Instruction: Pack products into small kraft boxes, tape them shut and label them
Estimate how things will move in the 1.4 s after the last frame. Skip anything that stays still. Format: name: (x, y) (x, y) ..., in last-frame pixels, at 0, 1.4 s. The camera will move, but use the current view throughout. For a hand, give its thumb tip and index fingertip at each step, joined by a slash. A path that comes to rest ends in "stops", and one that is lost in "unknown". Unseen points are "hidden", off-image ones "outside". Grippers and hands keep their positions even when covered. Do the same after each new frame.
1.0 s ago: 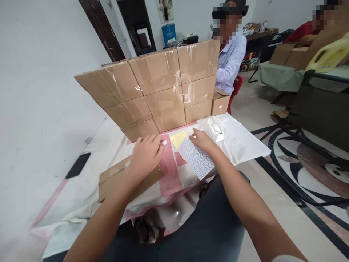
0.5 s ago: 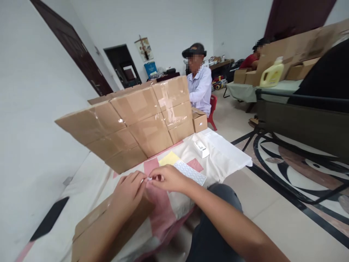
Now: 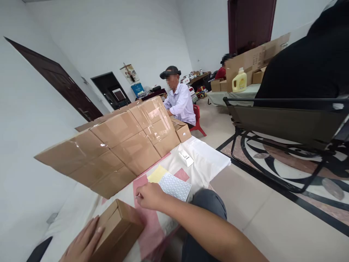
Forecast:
left hand: (99, 233)/(102, 220) (108, 215)/(109, 206)
right hand: (139, 197)/(136, 196) (141, 202)/(139, 204)

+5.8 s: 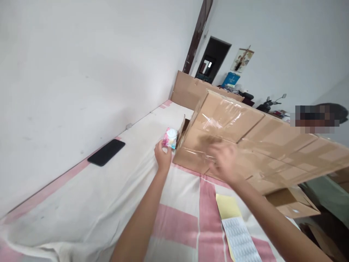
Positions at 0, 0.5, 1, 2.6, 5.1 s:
small kraft box: (183, 130) (185, 125) (177, 122) (195, 200) outside
left hand: (167, 148)/(166, 140) (170, 147)/(167, 136) (165, 136)/(155, 135) unknown
right hand: (211, 160)/(210, 150) (175, 122)/(181, 119) (170, 128)/(172, 123) (225, 238)/(209, 234) outside/(223, 258)

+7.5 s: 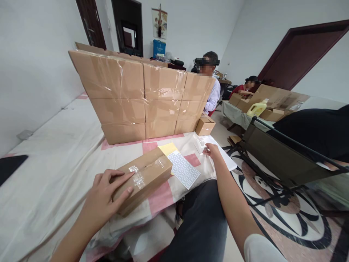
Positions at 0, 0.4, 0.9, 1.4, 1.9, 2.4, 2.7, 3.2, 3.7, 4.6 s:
small kraft box: (142, 178) (142, 178) (138, 179) (143, 176) (140, 175) (138, 176) (141, 174) (141, 174) (141, 175) (136, 166)
sheet of blue-bordered labels: (183, 169) (183, 169) (183, 169) (183, 169) (183, 169) (183, 169) (183, 169) (183, 169) (183, 169) (177, 173)
strip of clear tape: hidden hidden (201, 150) (169, 167) (141, 164) (145, 161) (148, 163) (147, 164) (149, 164) hidden
left hand: (130, 187)/(132, 174) (130, 187)/(132, 175) (130, 185)/(133, 174) (143, 192)/(141, 177) (148, 194)/(144, 180) (147, 195)/(143, 179) (146, 194)/(144, 179) (144, 193)/(143, 179) (141, 194)/(142, 180) (122, 185)/(124, 163)
right hand: (206, 140)/(206, 142) (204, 148)/(206, 149) (204, 147)/(203, 148) (173, 159)/(185, 165) (150, 161)/(157, 158) (155, 157)/(159, 158) (154, 159)/(161, 160) (149, 161)/(158, 157) unknown

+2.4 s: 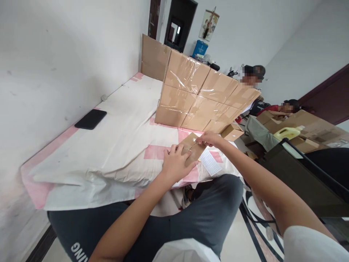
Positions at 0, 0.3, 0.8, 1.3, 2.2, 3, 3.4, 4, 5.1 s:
small kraft box: (188, 149) (190, 149) (189, 149) (190, 149) (188, 142) stops
sheet of blue-bordered labels: (210, 162) (210, 162) (210, 162) (210, 162) (201, 163) (235, 175) (227, 160) (220, 158) (212, 162)
left hand: (198, 162)/(191, 153) (195, 162)/(191, 153) (193, 161)/(190, 153) (191, 161)/(190, 153) (176, 151)/(181, 137) (228, 157)/(226, 143) (230, 151)/(231, 146) (225, 148)/(225, 147) (219, 150)/(217, 151)

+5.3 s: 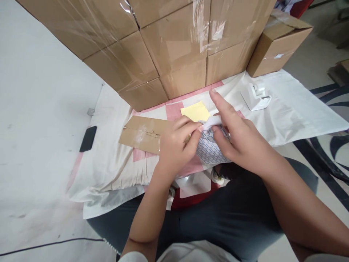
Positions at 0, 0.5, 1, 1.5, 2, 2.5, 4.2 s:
small kraft box: (147, 135) (147, 135) (147, 135) (154, 136) (160, 134) (156, 140) hidden
sheet of blue-bordered labels: (212, 144) (225, 138) stops
small white label sticker: (203, 127) (198, 125) (184, 146) hidden hidden hidden hidden
left hand: (200, 128)/(205, 130) (195, 127)/(197, 134) (148, 132)/(154, 129) (130, 139)/(134, 131) (132, 140)/(134, 132) (133, 144)/(134, 133) (185, 149)/(185, 146)
right hand: (215, 131)/(206, 92) (207, 114)/(205, 102) (195, 136)/(194, 139) (186, 147)/(188, 150) (183, 152)/(185, 153) (173, 166)/(178, 123) unknown

